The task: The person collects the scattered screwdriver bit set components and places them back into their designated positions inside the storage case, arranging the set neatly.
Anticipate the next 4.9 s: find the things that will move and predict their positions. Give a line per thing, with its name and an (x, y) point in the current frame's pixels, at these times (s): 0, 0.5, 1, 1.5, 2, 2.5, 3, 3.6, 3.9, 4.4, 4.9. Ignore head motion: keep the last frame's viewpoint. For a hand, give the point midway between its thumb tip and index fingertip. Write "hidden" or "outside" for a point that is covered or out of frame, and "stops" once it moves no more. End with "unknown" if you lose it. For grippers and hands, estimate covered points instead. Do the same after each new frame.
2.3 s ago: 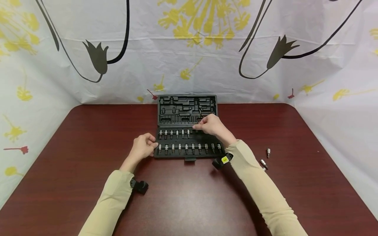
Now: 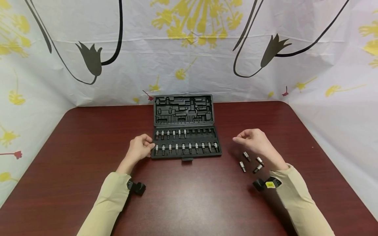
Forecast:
silver socket bit: (264, 151) (264, 151) (264, 151) (264, 151) (265, 152) (259, 145) (246, 139) (229, 135) (223, 135) (211, 133) (201, 132)
right hand: (239, 140) (253, 141) (262, 143) (269, 147) (270, 150) (263, 145) (251, 139) (235, 134) (228, 133) (215, 131) (207, 130)

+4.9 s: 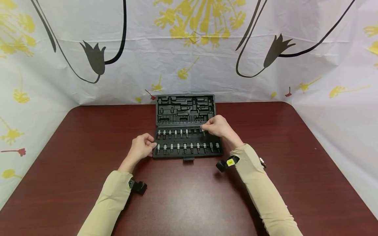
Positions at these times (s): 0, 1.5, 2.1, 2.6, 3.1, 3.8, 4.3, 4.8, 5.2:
silver socket bit: (203, 132) (193, 133) stops
right hand: (209, 130) (198, 132) (198, 132) (205, 129) (211, 131) (222, 137) (232, 142) (244, 149) (250, 153)

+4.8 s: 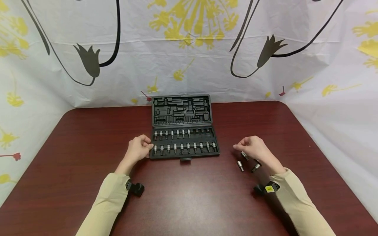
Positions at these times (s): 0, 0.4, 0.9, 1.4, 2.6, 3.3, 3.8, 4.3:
silver socket bit: (245, 155) (245, 155) (245, 156) (240, 153) (217, 142) (204, 138) (199, 134) (195, 132)
right hand: (240, 148) (246, 152) (248, 155) (244, 150) (220, 141) (208, 136) (204, 132) (200, 129)

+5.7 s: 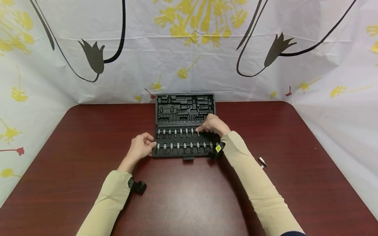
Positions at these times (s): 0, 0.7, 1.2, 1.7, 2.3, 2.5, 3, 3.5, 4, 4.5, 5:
silver socket bit: (262, 162) (262, 162) (262, 162) (262, 162) (262, 162) (262, 162) (262, 162) (262, 162) (262, 162) (264, 162) (258, 155)
right hand: (203, 129) (203, 132) (211, 131) (217, 133) (228, 138) (232, 140) (246, 146) (258, 152) (266, 159) (267, 161) (262, 153)

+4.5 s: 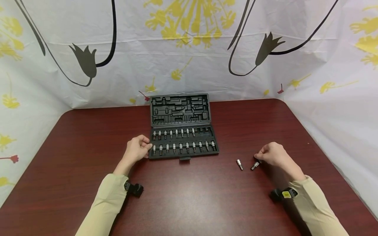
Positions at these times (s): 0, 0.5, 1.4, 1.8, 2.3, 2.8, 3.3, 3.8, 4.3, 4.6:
silver socket bit: (258, 159) (252, 152) (234, 141) (224, 137) (215, 136) (206, 134) (201, 132) stops
right hand: (262, 158) (256, 150) (238, 139) (228, 135) (219, 134) (211, 134) (205, 131) stops

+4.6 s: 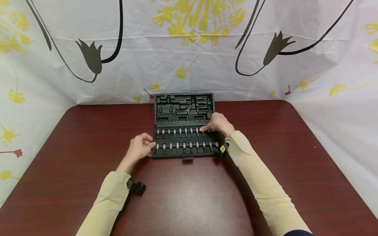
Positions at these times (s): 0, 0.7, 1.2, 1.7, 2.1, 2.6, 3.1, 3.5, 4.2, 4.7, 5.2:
silver socket bit: (244, 166) (244, 166) (244, 166) (244, 166) (244, 166) (244, 166) (244, 166) (244, 166) (244, 167) (237, 156) (227, 148)
right hand: (208, 131) (209, 131) (212, 132) (220, 134) (225, 140) (234, 148) (242, 157) (247, 163) (247, 166) (241, 154) (232, 147)

